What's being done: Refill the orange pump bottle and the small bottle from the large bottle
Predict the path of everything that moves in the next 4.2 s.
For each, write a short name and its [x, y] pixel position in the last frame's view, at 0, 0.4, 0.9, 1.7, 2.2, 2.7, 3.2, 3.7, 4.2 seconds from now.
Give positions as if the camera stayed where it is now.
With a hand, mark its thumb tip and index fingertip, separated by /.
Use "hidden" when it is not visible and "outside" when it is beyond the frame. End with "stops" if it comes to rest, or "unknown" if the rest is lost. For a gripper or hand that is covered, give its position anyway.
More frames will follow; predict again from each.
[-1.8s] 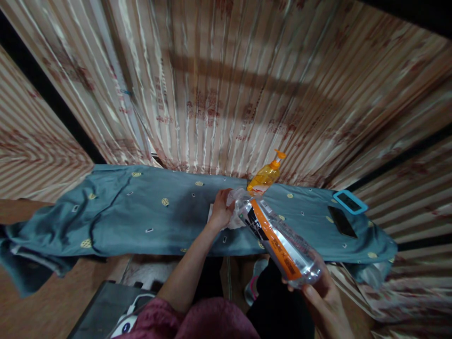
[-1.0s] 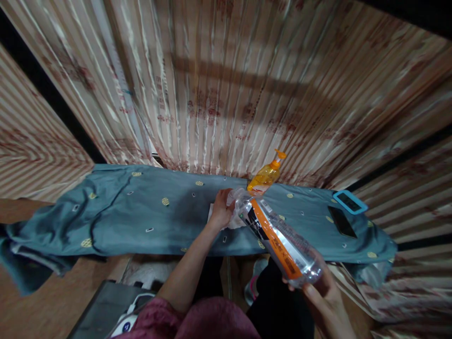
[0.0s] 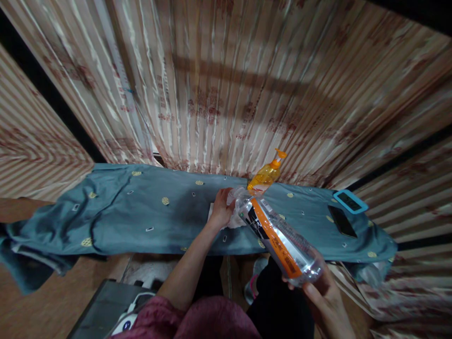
large clear bottle with orange label: [279, 240] [278, 239] [278, 240] [278, 240] [277, 240] [277, 238] [278, 239] [274, 238] [271, 235]
right hand: [302, 277]/[304, 247] [302, 277]/[301, 248] [302, 278]/[303, 249] [301, 279]/[302, 249] [300, 279]/[300, 250] [301, 279]/[303, 247] [300, 276]/[301, 250] [295, 276]/[298, 248] [295, 274]/[295, 242]

